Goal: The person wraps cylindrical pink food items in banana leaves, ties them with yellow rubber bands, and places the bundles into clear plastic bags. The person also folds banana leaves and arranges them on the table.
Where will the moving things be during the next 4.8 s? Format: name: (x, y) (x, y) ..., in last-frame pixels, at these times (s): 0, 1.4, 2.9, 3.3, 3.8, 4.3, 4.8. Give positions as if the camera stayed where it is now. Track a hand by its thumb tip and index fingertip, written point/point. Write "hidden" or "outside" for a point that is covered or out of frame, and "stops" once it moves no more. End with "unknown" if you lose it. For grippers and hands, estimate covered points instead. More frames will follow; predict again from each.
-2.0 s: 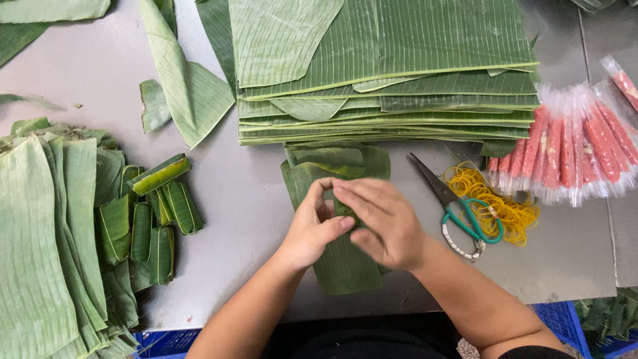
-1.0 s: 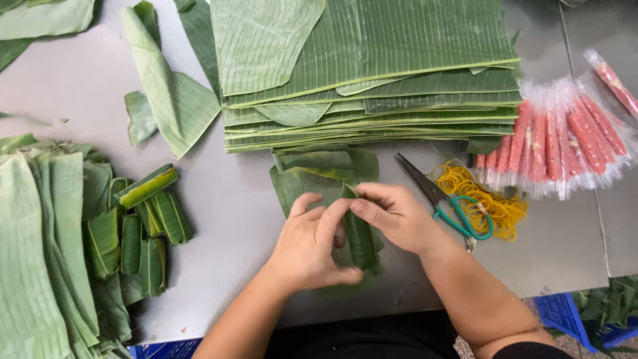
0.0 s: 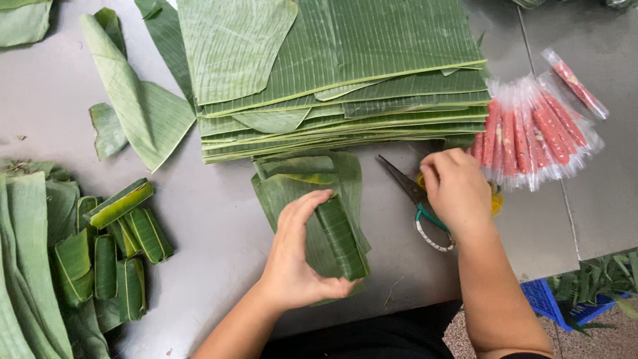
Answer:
banana leaf bundle: (341, 237) (279, 198) (294, 310) (57, 221) stops
flat pale banana leaf piece: (232, 48) (232, 48) (232, 48) (232, 48) (219, 42) (251, 50) (259, 49)
curled banana leaf piece: (135, 98) (135, 98) (135, 98) (135, 98) (135, 98) (162, 51) outside
yellow rubber band: hidden (304, 230) (299, 305) hidden hidden hidden hidden
left hand: (352, 276)/(323, 194) (288, 241)/(269, 164) (294, 358)/(299, 251) (121, 293)/(68, 249) (151, 168)/(128, 146) (177, 85)/(176, 86) outside
right hand: (422, 167)/(425, 163) (322, 247)/(321, 249) (331, 259)/(305, 251) (253, 118)/(255, 110) (256, 78)/(253, 74) (282, 107)/(291, 98) (269, 129)/(273, 88)

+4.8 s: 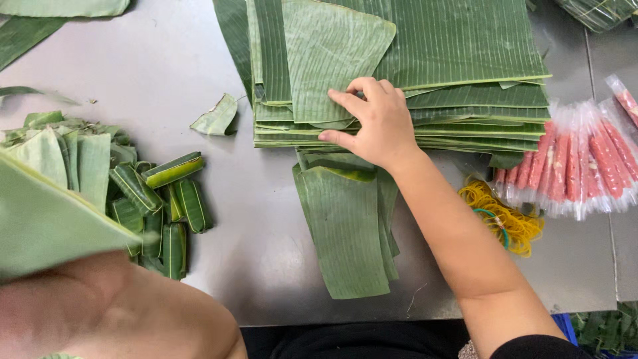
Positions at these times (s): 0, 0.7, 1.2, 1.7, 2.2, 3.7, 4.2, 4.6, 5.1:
flat pale banana leaf piece: (332, 58) (335, 56) (345, 106) (335, 166) (336, 216) (355, 190) stops
curled banana leaf piece: (50, 219) (229, 101) (262, 121) (321, 72) (127, 161) (356, 171) (354, 229) (338, 241) (349, 214)
left hand: (27, 176)/(40, 137) (268, 151)/(269, 140) (288, 157)/(293, 151) (321, 182)/(326, 167) (217, 219)/(216, 196) (335, 209)/(353, 189) (339, 197)/(357, 197) (328, 193)/(341, 197) (357, 292)/(365, 240)
right hand: (327, 133)/(337, 95) (349, 116)/(344, 109) (378, 153)/(399, 117) (363, 174)/(356, 159) (349, 210)/(363, 186) (387, 232)/(392, 202) (367, 239)/(356, 211) (386, 216)/(383, 200) (518, 174)/(531, 175)

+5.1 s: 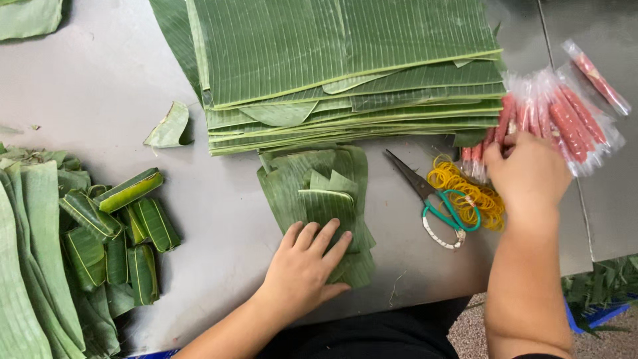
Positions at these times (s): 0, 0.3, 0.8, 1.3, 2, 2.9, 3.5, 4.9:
flat pale banana leaf piece: (304, 189) (304, 189) (304, 189) (304, 189) (304, 189) (302, 199) (300, 203) (290, 216)
curled banana leaf piece: (327, 209) (316, 208) (312, 221) (309, 223) (313, 206) (322, 211) (323, 210) hidden
pink sausage in plastic sleeve: (505, 122) (493, 145) (323, 239) (318, 241) hidden hidden hidden hidden
left hand: (344, 287)/(346, 234) (338, 274)/(332, 234) (292, 240)/(306, 238) (315, 268)/(308, 248) (313, 227)/(306, 215) (320, 232)/(314, 225) (318, 238)/(313, 224) (318, 219)/(319, 196)
right hand: (493, 147)/(506, 146) (501, 159)/(493, 149) (351, 234)/(356, 244) (334, 255)/(329, 238) (329, 228)/(323, 210) (334, 229)/(328, 219) (334, 236)/(329, 215) (321, 202)/(302, 184)

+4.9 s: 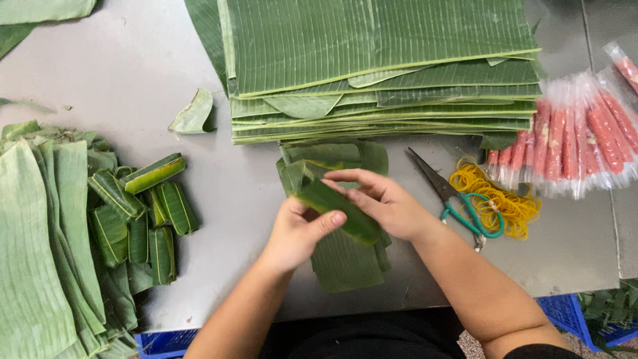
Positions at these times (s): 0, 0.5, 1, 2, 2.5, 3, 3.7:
flat pale banana leaf piece: (337, 209) (330, 219) (343, 203) (348, 210) (377, 235) (390, 234) (397, 246)
left hand: (341, 215)/(342, 191) (339, 219)/(343, 197) (350, 225)/(345, 184) (357, 247)/(338, 172) (364, 267)/(376, 201) (394, 260)/(377, 200) (401, 285)/(388, 201)
right hand: (345, 197)/(325, 178) (339, 255)/(325, 214) (354, 223)/(337, 192) (364, 195)/(358, 180) (376, 207)/(372, 204) (452, 181)/(450, 164) (513, 166)/(519, 162)

